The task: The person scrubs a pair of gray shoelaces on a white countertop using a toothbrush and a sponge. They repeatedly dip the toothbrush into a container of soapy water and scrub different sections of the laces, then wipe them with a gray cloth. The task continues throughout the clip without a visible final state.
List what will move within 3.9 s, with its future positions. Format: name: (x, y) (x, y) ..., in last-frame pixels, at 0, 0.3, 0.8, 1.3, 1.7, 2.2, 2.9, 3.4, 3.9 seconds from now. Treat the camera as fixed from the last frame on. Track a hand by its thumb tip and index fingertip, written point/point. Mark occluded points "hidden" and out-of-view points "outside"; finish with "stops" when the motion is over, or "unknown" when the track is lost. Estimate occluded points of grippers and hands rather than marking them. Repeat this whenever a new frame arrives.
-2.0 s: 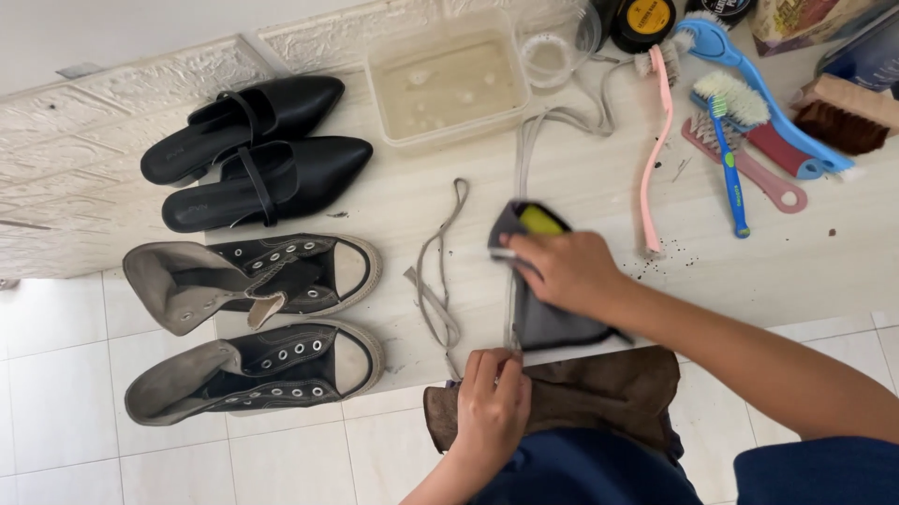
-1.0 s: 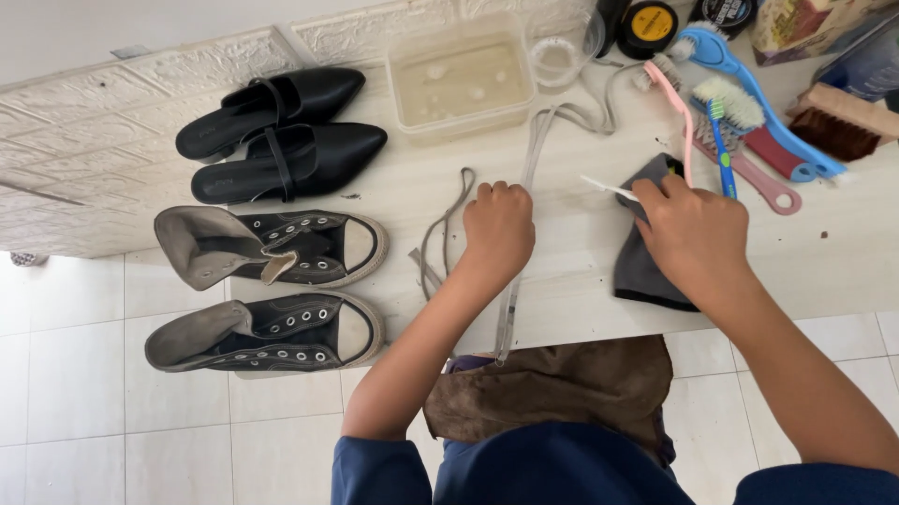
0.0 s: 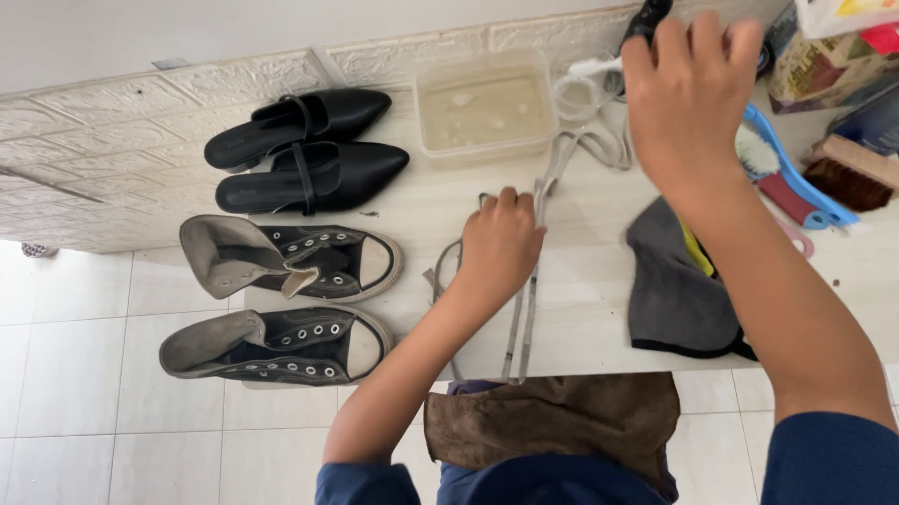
white toothbrush: (612, 65) (592, 88) (600, 195) (547, 286) (551, 262) (542, 295) (558, 230) (555, 236) (551, 252)
left hand: (532, 233)/(520, 226) (497, 262)/(509, 233) (539, 333)/(538, 222) (527, 349)/(536, 219) stops
right hand: (661, 27)/(654, 88) (625, 38)/(616, 76) (602, 185)/(623, 180) (556, 267)/(567, 265) (565, 254)/(571, 254) (562, 273)/(563, 271) (565, 240)/(570, 238) (564, 231)/(573, 239) (560, 245)/(567, 249)

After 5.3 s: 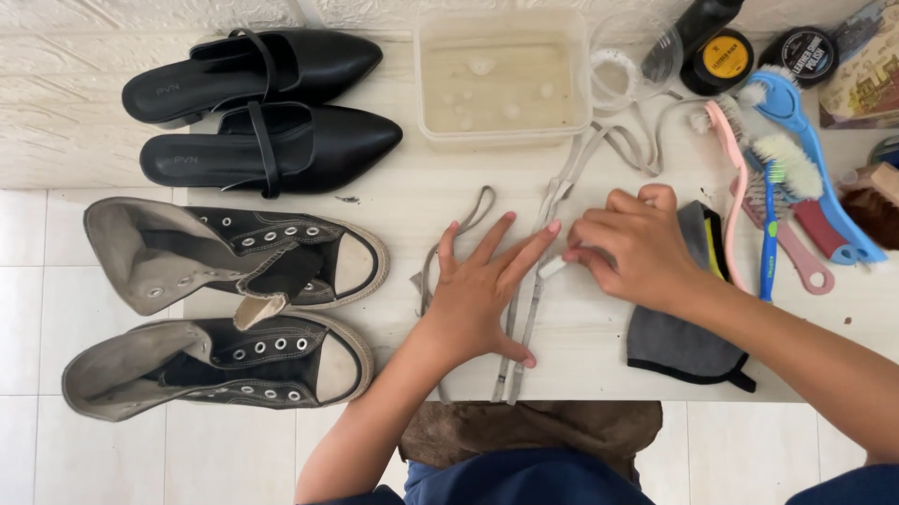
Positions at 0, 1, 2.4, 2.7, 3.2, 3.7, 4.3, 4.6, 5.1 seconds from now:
white toothbrush: (565, 260) (547, 299) (544, 299) (544, 289) (540, 290) (537, 293) (550, 263) (549, 272) (546, 279)
right hand: (570, 249)/(586, 247) (550, 277)/(560, 286) (554, 282)/(557, 283) (559, 275)/(558, 277) (555, 268)/(557, 269) (558, 271)/(556, 270) (557, 262)/(562, 266) (557, 273)/(559, 276) (563, 267)/(562, 277)

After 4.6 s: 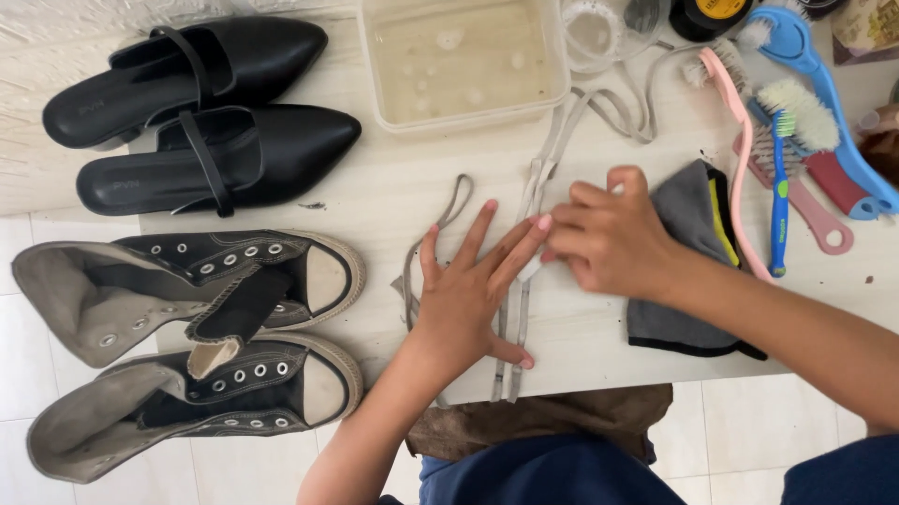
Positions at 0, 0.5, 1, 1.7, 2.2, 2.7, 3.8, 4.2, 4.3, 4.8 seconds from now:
gray cloth with yellow lining: (691, 252) (691, 252) (691, 252) (691, 252) (632, 302) (568, 287) (593, 234) (608, 359) (609, 361) (624, 252)
white toothbrush: (539, 262) (537, 270) (538, 279) (670, 214) (630, 329) (531, 302) (565, 220) (583, 388) (585, 383) (612, 222)
left hand: (521, 370)/(543, 221) (520, 372)/(543, 222) (523, 372)/(544, 222) (528, 389)/(555, 248) (526, 400)/(531, 389) (503, 396)/(523, 372) (510, 401)/(524, 389) (513, 402)/(519, 391) (510, 397)/(508, 385) (517, 408)/(527, 392)
right hand: (548, 262)/(551, 266) (555, 255)/(555, 266) (557, 260)/(557, 271) (651, 230)/(692, 193) (626, 306)/(636, 273) (550, 259)/(547, 264) (589, 193)/(593, 195) (595, 324)/(593, 316) (592, 334)/(586, 316) (628, 227)/(614, 178)

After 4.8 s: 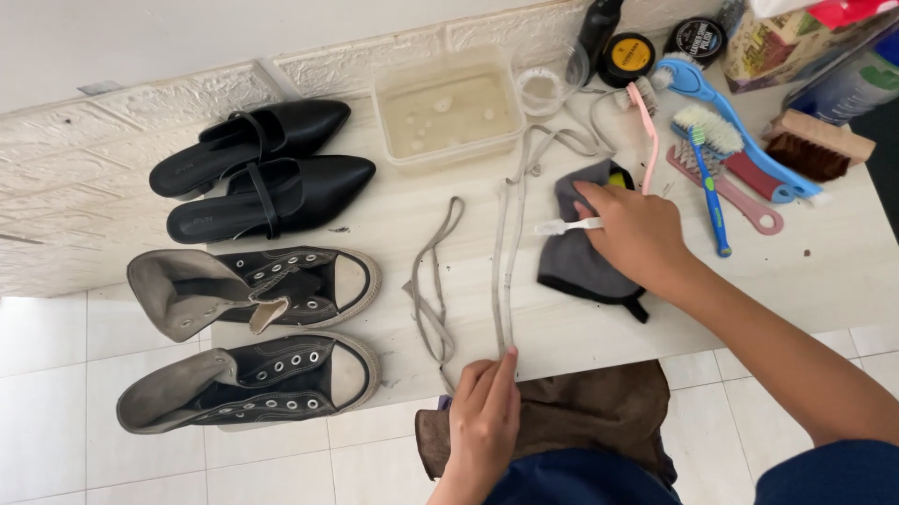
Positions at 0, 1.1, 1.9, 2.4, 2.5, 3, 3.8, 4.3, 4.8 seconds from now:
gray cloth with yellow lining: (587, 245) (624, 252) (741, 250) (682, 270) (677, 269) (627, 271) (626, 232) stops
white toothbrush: (576, 224) (637, 225) (833, 187) (732, 190) (712, 187) (602, 229) (548, 65) (469, 119) (530, 234)
long light gray shoelace: (513, 196) (512, 188) (507, 184) (538, 222) (538, 210) (525, 194) stops
left hand: (508, 372)/(511, 349) (512, 390)/(522, 371) (593, 200)/(607, 185) (563, 174)/(556, 135) (560, 190)/(549, 162) (509, 247)/(510, 228) (494, 308)/(499, 222) (507, 330)/(503, 209) (505, 346)/(488, 203)
right hand: (589, 227)/(572, 190) (653, 220)/(636, 184) (739, 197)/(727, 185) (672, 210)/(643, 197) (662, 213)/(632, 199) (609, 234)/(620, 215) (580, 44)/(572, 62) (487, 89)/(493, 109) (531, 226)/(540, 213)

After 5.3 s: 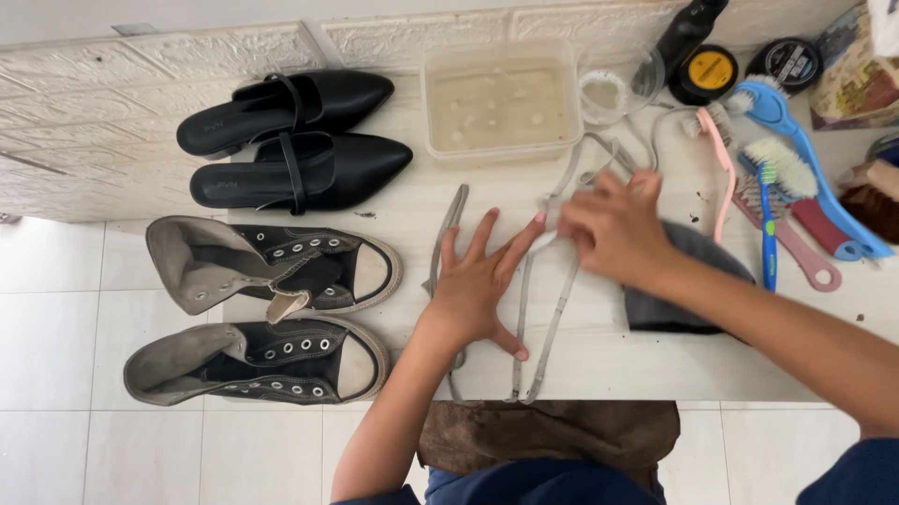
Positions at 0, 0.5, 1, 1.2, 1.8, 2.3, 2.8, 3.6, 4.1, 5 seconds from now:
white toothbrush: (553, 236) (538, 273) (535, 295) (548, 241) (541, 255) (555, 219) (549, 261) (526, 318) (530, 316) (537, 293)
left hand: (520, 366)/(536, 216) (515, 362)/(536, 210) (513, 361)/(541, 208) (513, 361)/(541, 209) (515, 360)/(541, 210) (524, 336)/(550, 226) (520, 367)/(539, 221) (516, 370)/(547, 231) stops
right hand: (567, 240)/(572, 244) (561, 259)/(563, 261) (561, 272)/(560, 270) (565, 261)/(566, 254) (556, 265)/(556, 263) (564, 209)/(577, 221) (557, 250)/(574, 253) (541, 297)/(547, 299) (544, 287)/(554, 295) (552, 278)/(559, 279)

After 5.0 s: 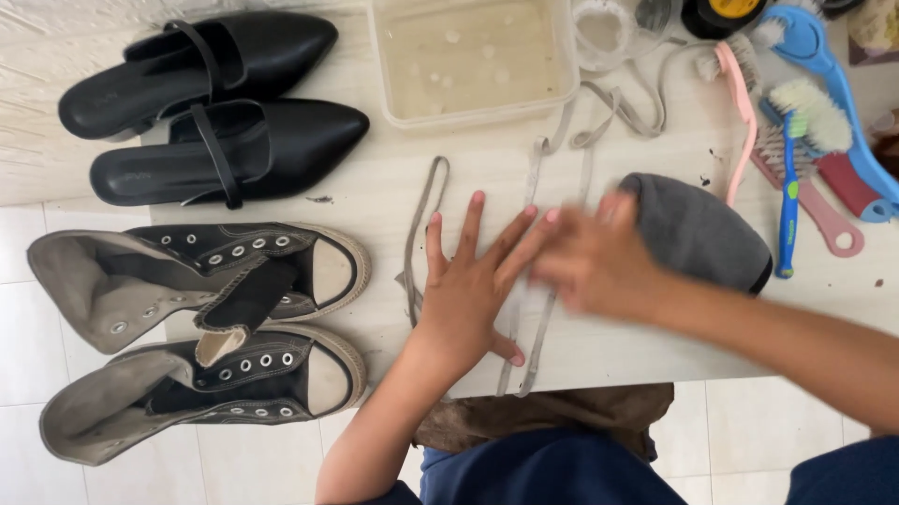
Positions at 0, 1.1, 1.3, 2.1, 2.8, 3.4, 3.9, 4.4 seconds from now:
white toothbrush: (531, 281) (606, 104) (557, 45) outside (607, 285) (566, 309) (558, 326) (559, 319)
left hand: (511, 372)/(549, 215) (516, 370)/(552, 224) (535, 373)/(550, 222) (553, 363)/(589, 238) (540, 393)/(596, 250) (528, 397)/(586, 244) (527, 390)/(584, 243) (525, 388)/(582, 239)
right hand: (547, 262)/(555, 264) (620, 69)/(652, 125) (604, 24)/(575, 70) outside/(663, 14) (612, 267)/(626, 272) (599, 306)/(607, 290) (591, 308)/(596, 301) (592, 300)/(595, 300)

